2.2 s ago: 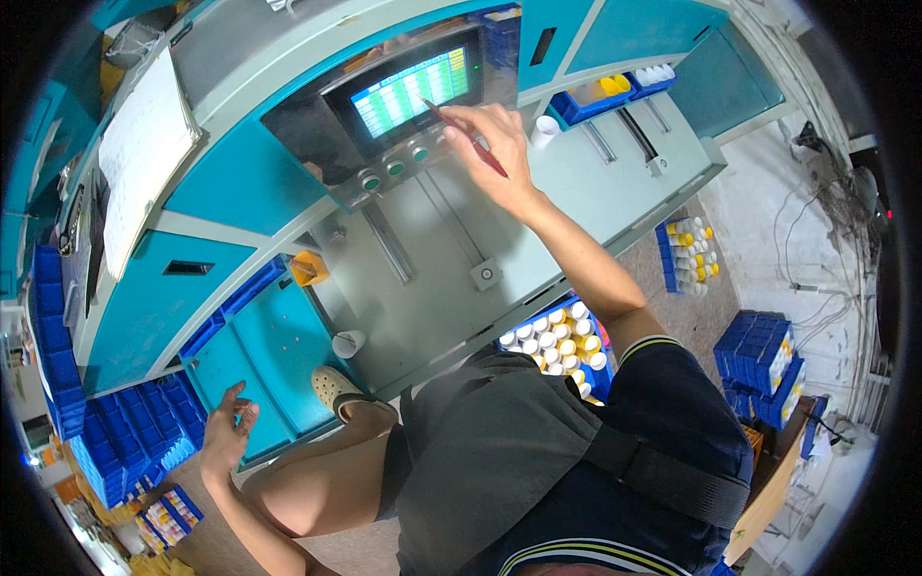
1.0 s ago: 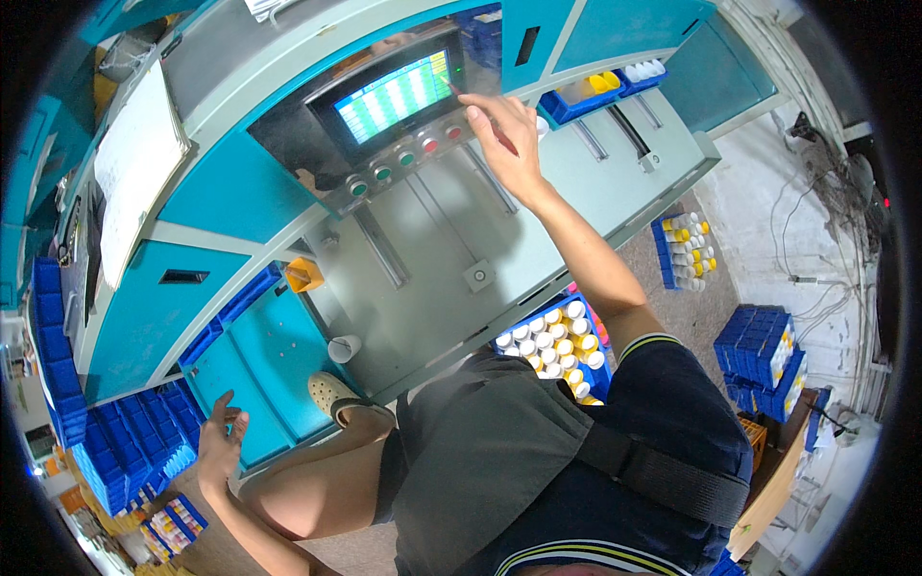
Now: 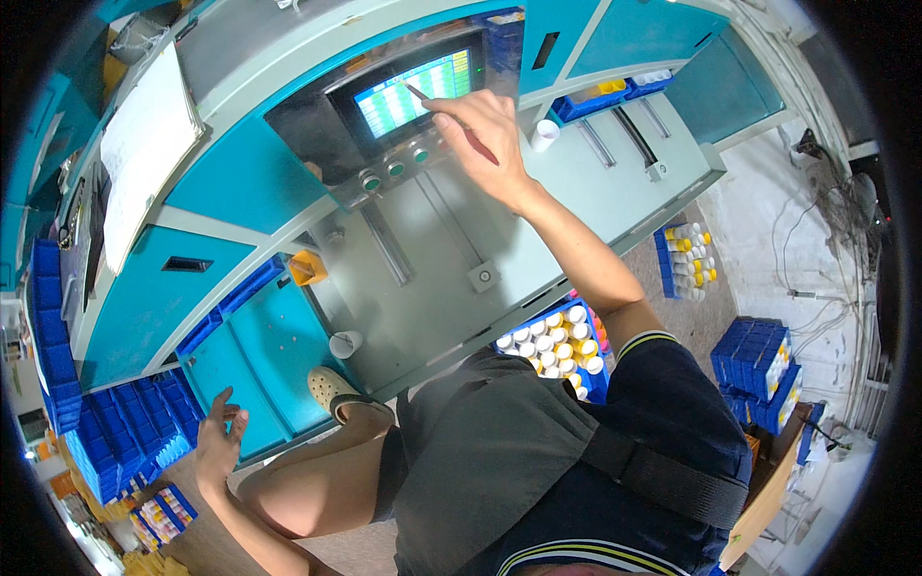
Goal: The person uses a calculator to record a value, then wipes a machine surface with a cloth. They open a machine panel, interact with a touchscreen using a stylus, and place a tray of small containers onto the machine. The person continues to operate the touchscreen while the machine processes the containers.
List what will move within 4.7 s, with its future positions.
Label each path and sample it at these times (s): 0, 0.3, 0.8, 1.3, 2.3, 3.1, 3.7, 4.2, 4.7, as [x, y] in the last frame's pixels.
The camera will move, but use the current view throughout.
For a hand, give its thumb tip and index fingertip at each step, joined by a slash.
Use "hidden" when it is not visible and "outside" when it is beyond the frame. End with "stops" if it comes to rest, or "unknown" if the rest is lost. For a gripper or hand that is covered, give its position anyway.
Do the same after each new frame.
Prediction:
dark red stylus pen: [454, 124] [469, 122] [492, 112] [491, 110] [503, 121] stops
left hand: [248, 409]/[229, 390] [247, 409]/[228, 390] [248, 406]/[228, 387] [247, 408]/[228, 389] [238, 434]/[221, 419] [239, 438]/[224, 425] stops
right hand: [441, 120]/[431, 106] [456, 117]/[447, 102] [478, 104]/[471, 91] [475, 100]/[469, 89] [495, 115]/[489, 98] stops

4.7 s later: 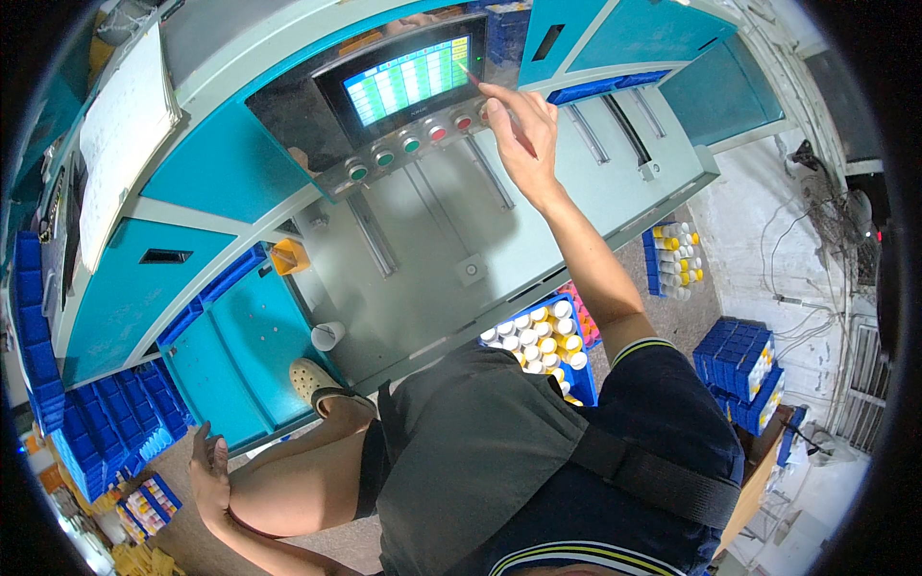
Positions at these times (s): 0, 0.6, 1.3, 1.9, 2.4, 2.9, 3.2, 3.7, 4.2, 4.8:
dark red stylus pen: [500, 111] [500, 111] [499, 110] [499, 109] [501, 109] [507, 106] [489, 116] [431, 158] [507, 115] [497, 109]
left hand: [222, 438]/[205, 423] [222, 437]/[205, 423] [222, 438]/[205, 422] [221, 437]/[205, 421] [221, 436]/[205, 421] [222, 436]/[206, 421] [220, 437]/[206, 423] [222, 442]/[206, 429] [207, 474]/[225, 444] [203, 472]/[218, 443]

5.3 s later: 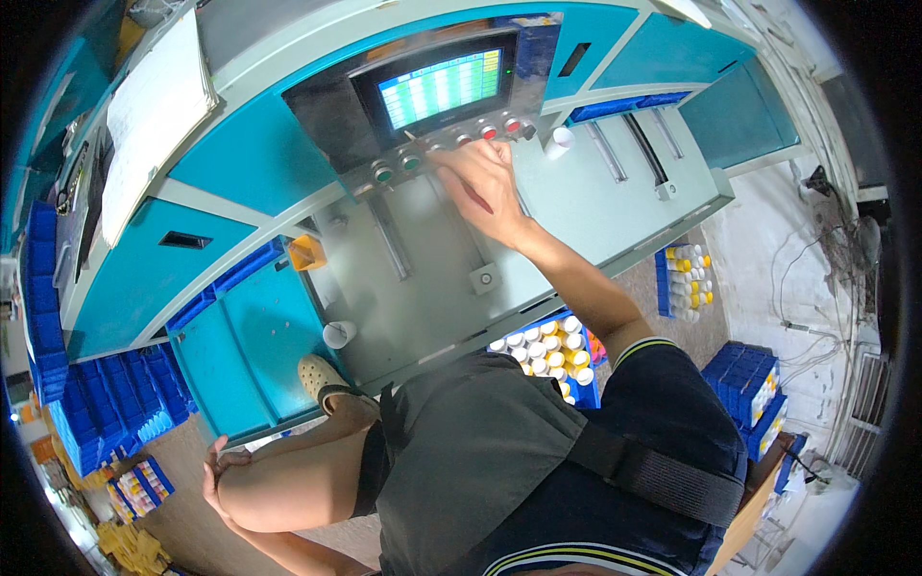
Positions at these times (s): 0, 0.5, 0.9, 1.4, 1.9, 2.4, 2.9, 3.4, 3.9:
dark red stylus pen: [449, 171] [441, 172] [444, 172] [457, 173] [471, 178] [479, 181] [448, 167] [465, 150] [484, 131]
left hand: [202, 461]/[220, 435] [202, 462]/[220, 436] [201, 459]/[217, 434] [205, 471]/[222, 438] [218, 456]/[233, 426] [220, 451]/[234, 421] [180, 457]/[188, 428] [229, 422]/[215, 409] [223, 418]/[211, 406]
right hand: [446, 173]/[435, 156] [433, 171]/[426, 159] [437, 173]/[431, 159] [449, 176]/[444, 158] [465, 181]/[456, 160] [473, 183]/[465, 162] [442, 172]/[434, 151] [449, 151]/[445, 131] [465, 123]/[461, 107]

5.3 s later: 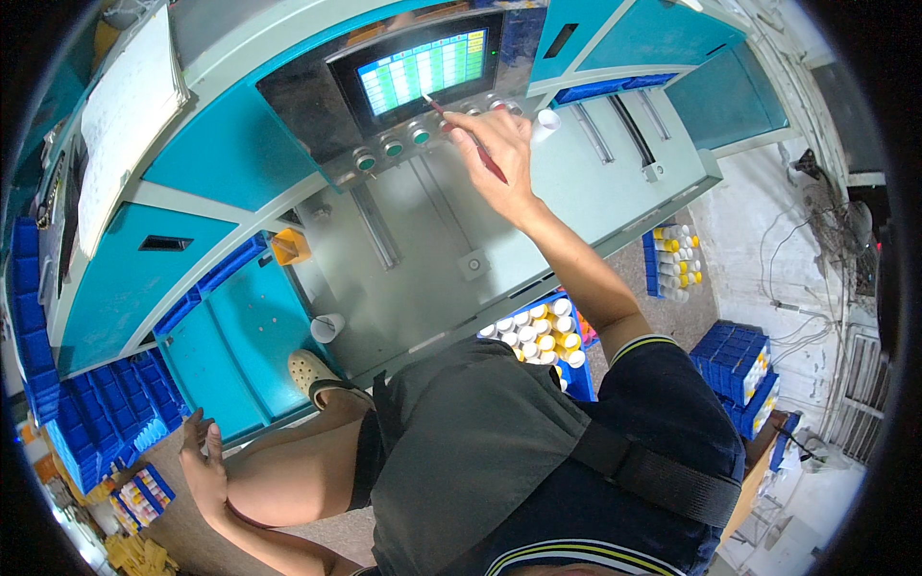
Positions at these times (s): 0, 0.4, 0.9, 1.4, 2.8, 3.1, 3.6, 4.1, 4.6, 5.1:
dark red stylus pen: [467, 138] [452, 149] [448, 148] [442, 150] [494, 104] [482, 106] [479, 102] [521, 44] [506, 25] [494, 11]
left hand: [213, 422]/[200, 410] [213, 423]/[200, 411] [214, 423]/[200, 413] [213, 424]/[201, 412] [215, 425]/[200, 414] [215, 426]/[201, 415] [215, 426]/[202, 415] [216, 426]/[201, 414] [215, 427]/[200, 410] [196, 364]/[186, 352]
right hand: [457, 135]/[450, 120] [446, 150]/[437, 132] [442, 151]/[434, 132] [435, 151]/[428, 134] [476, 95]/[473, 79] [465, 98]/[460, 80] [462, 93]/[457, 77] [491, 22]/outside outside outside

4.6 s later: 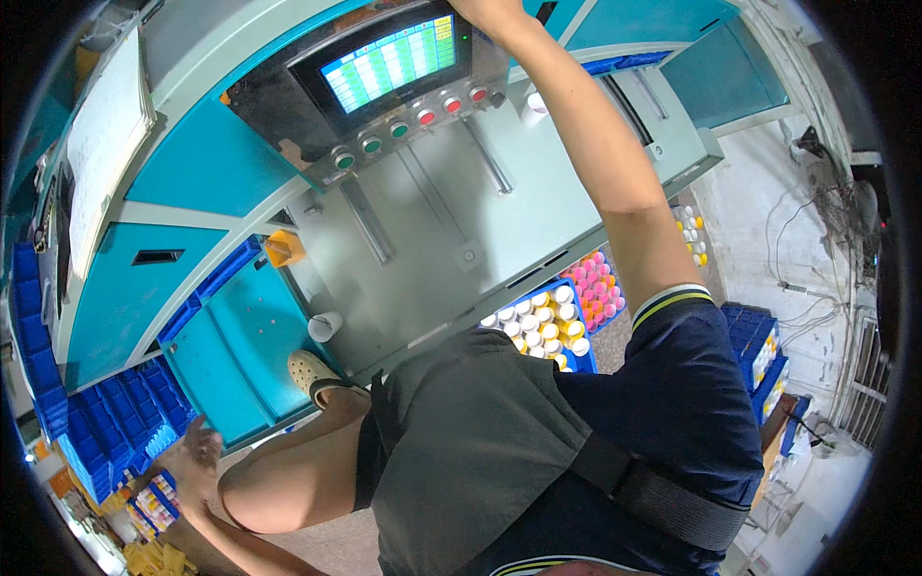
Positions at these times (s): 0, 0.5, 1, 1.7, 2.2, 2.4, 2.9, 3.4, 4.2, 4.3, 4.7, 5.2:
dark red stylus pen: [472, 8] outside outside outside [491, 84] [491, 87] [461, 106] [419, 139] [449, 125] [479, 111] [485, 97] [487, 103]
left hand: [216, 432]/[202, 415] [197, 370]/[187, 359] [194, 369]/[189, 358] [200, 363]/[199, 360] [197, 366]/[193, 361] stops
right hand: outside outside outside outside [480, 80]/[475, 63] [473, 79]/[469, 60] [435, 100]/[435, 83] [409, 140]/[400, 123] [434, 121]/[426, 105] [462, 102]/[457, 88] [475, 86]/[467, 72] [477, 90]/[468, 77]

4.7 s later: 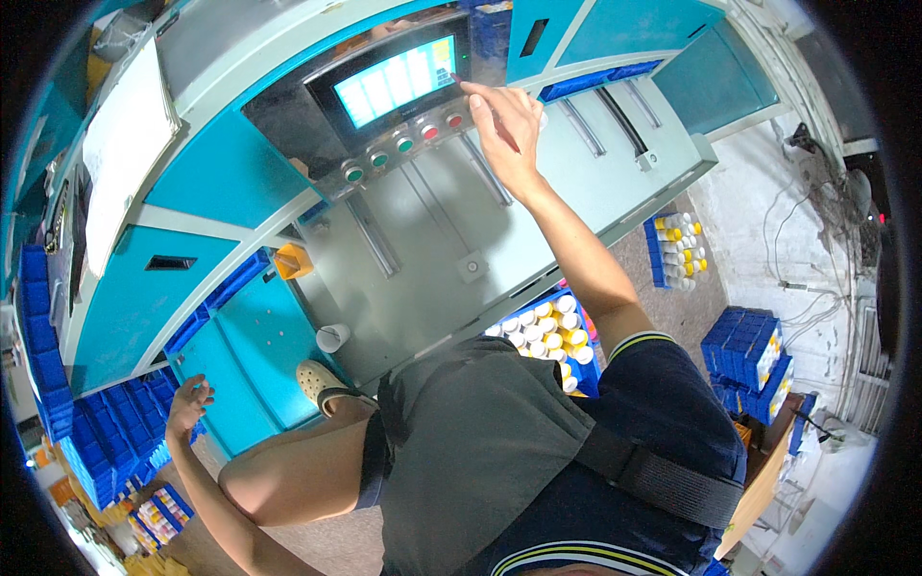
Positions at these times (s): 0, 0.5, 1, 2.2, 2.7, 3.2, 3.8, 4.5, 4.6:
dark red stylus pen: [484, 112] [486, 117] [440, 147] [436, 148] [448, 142] [452, 141] [462, 136] [438, 149] [426, 154]
right hand: [475, 102]/[468, 89] [477, 105]/[469, 94] [429, 150]/[425, 134] [421, 157]/[423, 143] [436, 148]/[433, 133] [436, 147]/[437, 133] [447, 140]/[446, 125] [424, 153]/[419, 131] [419, 158]/[408, 137]

